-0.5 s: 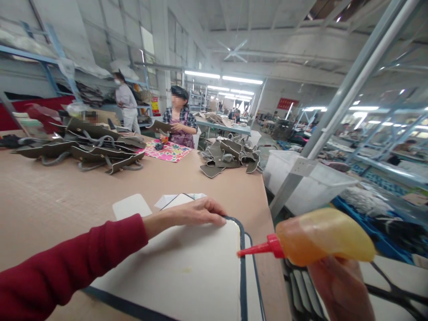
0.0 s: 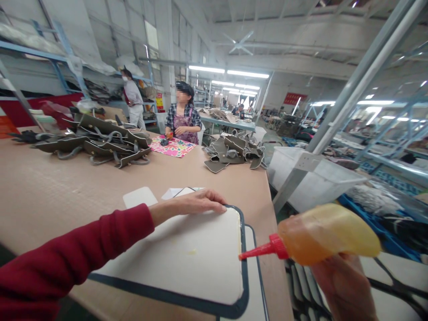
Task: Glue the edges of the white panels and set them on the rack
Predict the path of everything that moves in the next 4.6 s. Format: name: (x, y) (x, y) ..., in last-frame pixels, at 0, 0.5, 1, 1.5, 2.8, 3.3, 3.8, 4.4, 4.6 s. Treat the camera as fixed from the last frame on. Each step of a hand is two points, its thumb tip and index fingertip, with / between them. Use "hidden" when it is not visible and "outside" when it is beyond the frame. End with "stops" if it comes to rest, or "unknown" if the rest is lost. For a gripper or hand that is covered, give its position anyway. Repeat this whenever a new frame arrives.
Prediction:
white panel with dark border: (179, 253) (175, 257) (180, 256) (210, 253) (224, 256) (220, 260) (224, 256) (227, 253) (227, 250)
yellow glue bottle with red nozzle: (321, 235) (333, 251) (357, 266) (415, 299) (395, 275) (380, 284) (373, 291) (368, 300) (366, 302)
left hand: (225, 212)/(230, 217) (224, 212)/(228, 217) (227, 204)/(231, 206) (240, 198)/(238, 200) (246, 200)/(241, 201) (241, 200)/(237, 200) (241, 196)/(237, 196) (238, 193)/(237, 192) (236, 191)/(237, 190)
right hand: (322, 243)/(319, 218) (332, 262)/(330, 225) (356, 276)/(358, 251) (407, 303)/outside (395, 280)/(418, 277) (373, 291)/(395, 279) (367, 299)/(392, 282) (362, 308)/(381, 293) (363, 314)/(377, 296)

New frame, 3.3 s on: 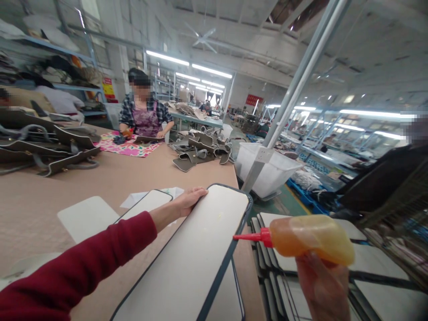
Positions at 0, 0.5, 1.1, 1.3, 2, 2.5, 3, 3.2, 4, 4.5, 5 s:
white panel with dark border: (193, 257) (196, 252) (199, 248) (199, 246) (198, 244) (193, 239) (189, 233) (187, 231) (193, 210) (200, 219) (196, 242)
yellow glue bottle with red nozzle: (308, 239) (304, 246) (302, 253) (301, 255) (295, 260) (289, 260) (287, 263) (286, 263) (285, 262) (314, 224) (294, 194)
left hand: (211, 194)/(207, 195) (210, 191)/(207, 192) (208, 188)/(206, 187) (206, 187)/(206, 186) (198, 184)/(200, 183) (190, 181)/(194, 180) (185, 178)/(187, 177) (182, 176)/(184, 175) (165, 175)/(169, 174) (172, 177)/(175, 173) (190, 178)/(190, 177)
right hand: (304, 245)/(316, 233) (301, 253)/(314, 235) (298, 260)/(309, 245) (299, 264)/(306, 248) (290, 268)/(296, 254) (282, 271)/(289, 255) (281, 276)/(283, 246) (282, 278)/(287, 250) (274, 270)/(290, 262) (320, 232)/(322, 213) (295, 201)/(301, 189)

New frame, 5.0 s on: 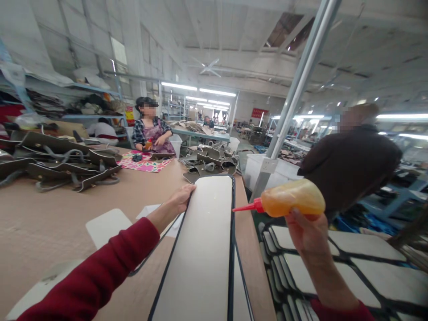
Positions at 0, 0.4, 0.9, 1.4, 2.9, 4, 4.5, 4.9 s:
white panel with dark border: (204, 250) (200, 248) (197, 228) (221, 217) (227, 236) (221, 283) (206, 300) (188, 291)
yellow glue bottle with red nozzle: (290, 200) (282, 214) (297, 233) (253, 266) (276, 271) (413, 286) (427, 303) (397, 294)
left hand: (198, 189)/(197, 188) (197, 189)/(196, 189) (169, 193)/(173, 190) (190, 216)/(190, 206) (240, 217)/(246, 219) (233, 255)/(253, 260) (235, 263)/(249, 262) (216, 252)/(231, 254)
right hand: (291, 206)/(298, 196) (284, 221)/(290, 207) (308, 239)/(299, 228) (260, 273)/(254, 263) (287, 283)/(278, 273) outside/(425, 278) (427, 320)/outside (386, 303)/(391, 265)

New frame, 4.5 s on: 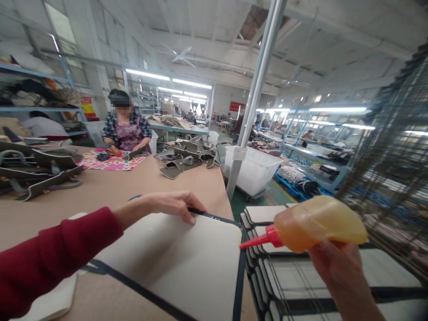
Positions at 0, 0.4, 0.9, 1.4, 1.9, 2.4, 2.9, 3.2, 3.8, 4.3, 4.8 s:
white panel with dark border: (173, 259) (156, 257) (150, 252) (149, 251) (150, 244) (166, 247) (176, 245) (175, 245) (173, 249) (173, 254) (177, 250)
yellow glue bottle with red nozzle: (316, 225) (302, 224) (292, 225) (293, 230) (292, 233) (292, 233) (285, 225) (279, 223) (267, 224) (261, 227) (256, 232)
left hand: (197, 227)/(211, 226) (182, 223)/(197, 224) (174, 221)/(190, 221) (173, 218)/(190, 217) (173, 214)/(187, 212) (182, 211)/(191, 208) (188, 212)/(194, 209) (187, 212)/(193, 210) (186, 210)/(190, 209) (187, 208)/(189, 206) (186, 206)/(186, 204)
right hand: (313, 233)/(319, 215) (294, 230)/(302, 208) (286, 234)/(294, 201) (285, 241)/(294, 208) (284, 243)/(294, 220) (283, 238)/(305, 229) (279, 229)/(296, 221) (272, 227)/(290, 217) (262, 228)/(275, 218) (256, 231)/(269, 222) (252, 236)/(263, 224)

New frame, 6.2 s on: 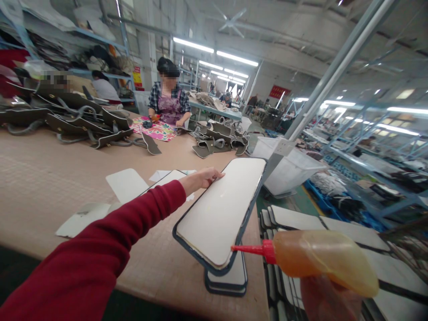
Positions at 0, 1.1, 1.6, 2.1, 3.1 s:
white panel with dark border: (222, 210) (238, 194) (244, 204) (262, 238) (265, 239)
yellow glue bottle with red nozzle: (320, 259) (355, 287) hidden hidden outside
left hand: (227, 177)/(226, 177) (222, 168)/(223, 169) (239, 178)/(237, 179) (278, 210)/(280, 205) (283, 220)/(291, 224)
right hand: (312, 264)/(329, 247) (335, 282)/(370, 292) unknown

